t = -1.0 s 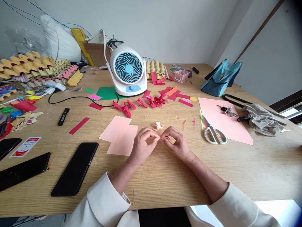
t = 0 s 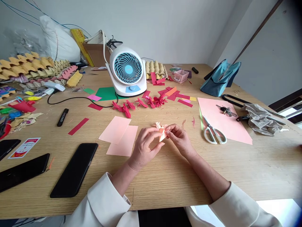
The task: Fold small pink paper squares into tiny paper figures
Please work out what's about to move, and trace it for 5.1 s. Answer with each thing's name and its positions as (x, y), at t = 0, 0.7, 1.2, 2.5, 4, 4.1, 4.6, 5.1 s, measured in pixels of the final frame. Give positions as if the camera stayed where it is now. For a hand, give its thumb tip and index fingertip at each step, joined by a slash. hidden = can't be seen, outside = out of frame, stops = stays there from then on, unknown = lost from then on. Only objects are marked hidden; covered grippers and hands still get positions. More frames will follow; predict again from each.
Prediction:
partly folded pink origami paper: (163, 134) (157, 137) (158, 139) (161, 135) (163, 139) (163, 139) (160, 136) (161, 136)
left hand: (162, 142)/(163, 135) (154, 134)/(158, 130) (154, 134)/(159, 132) (156, 145)/(162, 131) (157, 144)/(160, 144) (157, 144)/(160, 144) (157, 143)/(161, 141) (162, 139)/(163, 144)
right hand: (166, 131)/(166, 131) (164, 137)/(160, 132) (162, 139)/(159, 135) (164, 137)/(165, 139) (168, 131)/(169, 133) (168, 131)/(169, 133) (161, 136)/(163, 136) (163, 135)/(165, 138)

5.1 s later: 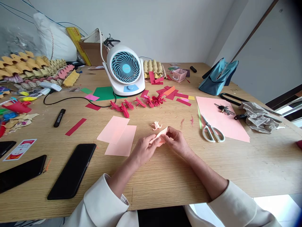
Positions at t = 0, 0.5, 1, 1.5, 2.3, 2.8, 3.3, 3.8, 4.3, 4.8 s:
partly folded pink origami paper: (159, 136) (158, 142) (158, 143) (159, 147) (160, 150) (159, 147) (161, 146) (160, 137) (158, 141) (157, 142)
left hand: (160, 139)/(161, 143) (160, 137)/(164, 138) (160, 138)/(164, 141) (162, 141)/(167, 143) (163, 142)/(168, 146) (164, 141)/(165, 147) (165, 143)/(165, 141) (163, 139)/(164, 142) (162, 139)/(164, 139) (162, 138)/(163, 140)
right hand: (162, 135)/(163, 137) (160, 137)/(162, 141) (162, 137)/(161, 138) (162, 137)/(162, 140) (163, 136)/(163, 140) (162, 137)/(161, 137) (162, 136)/(160, 136) (163, 136)/(158, 135) (161, 140)/(156, 137) (160, 141)/(155, 142)

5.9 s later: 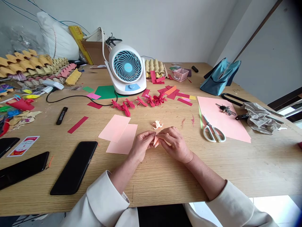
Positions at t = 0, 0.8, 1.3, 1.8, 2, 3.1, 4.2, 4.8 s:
partly folded pink origami paper: (156, 141) (162, 136) (162, 135) (164, 136) (164, 137) (167, 134) (161, 138) (161, 138)
left hand: (158, 133)/(159, 136) (160, 135)/(160, 136) (156, 136)/(157, 137) (159, 134)/(159, 135) (159, 135)/(160, 135) (161, 140)/(162, 137) (157, 136)/(157, 141) (158, 137)/(159, 140)
right hand: (161, 140)/(155, 137) (165, 133)/(163, 133) (161, 136)/(160, 134) (165, 133)/(162, 131) (165, 135)/(162, 133) (166, 131)/(166, 128) (161, 142)/(157, 135) (161, 137)/(160, 135)

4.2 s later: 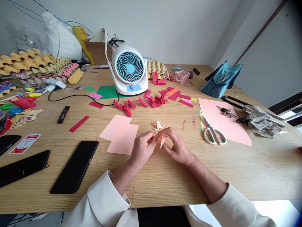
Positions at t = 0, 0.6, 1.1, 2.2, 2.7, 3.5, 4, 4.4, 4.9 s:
right hand: (162, 143)/(158, 136) (162, 137)/(162, 136) (165, 135)/(164, 136) (163, 137)/(163, 139) (165, 134)/(165, 137) (163, 137)/(164, 139) (163, 137)/(164, 139) (166, 133)/(166, 135) (168, 131)/(168, 132)

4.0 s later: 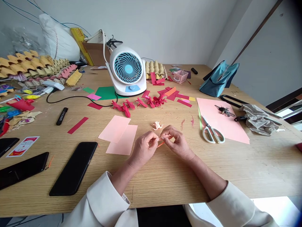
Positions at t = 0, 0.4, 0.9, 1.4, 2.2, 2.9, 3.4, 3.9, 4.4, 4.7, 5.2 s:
partly folded pink origami paper: (160, 141) (162, 138) (163, 137) (162, 141) (160, 132) (157, 136) (158, 138) (154, 137) (155, 135) (154, 136) (153, 137)
left hand: (157, 139)/(156, 143) (157, 137)/(158, 141) (157, 137)/(157, 142) (161, 139)/(160, 141) (158, 136)/(156, 141) (157, 134)/(155, 137) (159, 136)/(156, 141) (155, 133)/(152, 138) (154, 132)/(150, 141) (154, 130)/(152, 140) (156, 132)/(152, 141)
right hand: (161, 137)/(162, 139) (165, 133)/(165, 135) (167, 130)/(166, 132) (163, 135)/(163, 139) (166, 130)/(164, 128) (156, 141)/(161, 143) (155, 142)/(162, 148) (155, 145)/(160, 150) (156, 144)/(163, 148) (155, 146)/(161, 150) (154, 147)/(159, 152)

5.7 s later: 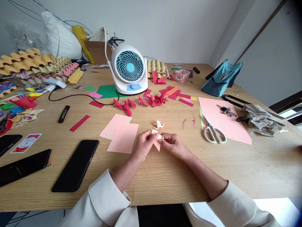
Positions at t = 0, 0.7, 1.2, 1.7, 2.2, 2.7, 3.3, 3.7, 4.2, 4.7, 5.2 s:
partly folded pink origami paper: (157, 139) (153, 135) (156, 131) (158, 132) (160, 134) (161, 137) (162, 136) (162, 136) (158, 133) stops
right hand: (157, 140)/(162, 147) (155, 147)/(161, 149) (157, 141)/(162, 145) (157, 142)/(160, 146) (157, 141)/(161, 145) (157, 142)/(160, 146) (157, 141)/(161, 146) (157, 142)/(160, 144) (157, 142)/(160, 144) (157, 141)/(162, 145) (162, 135)/(163, 130)

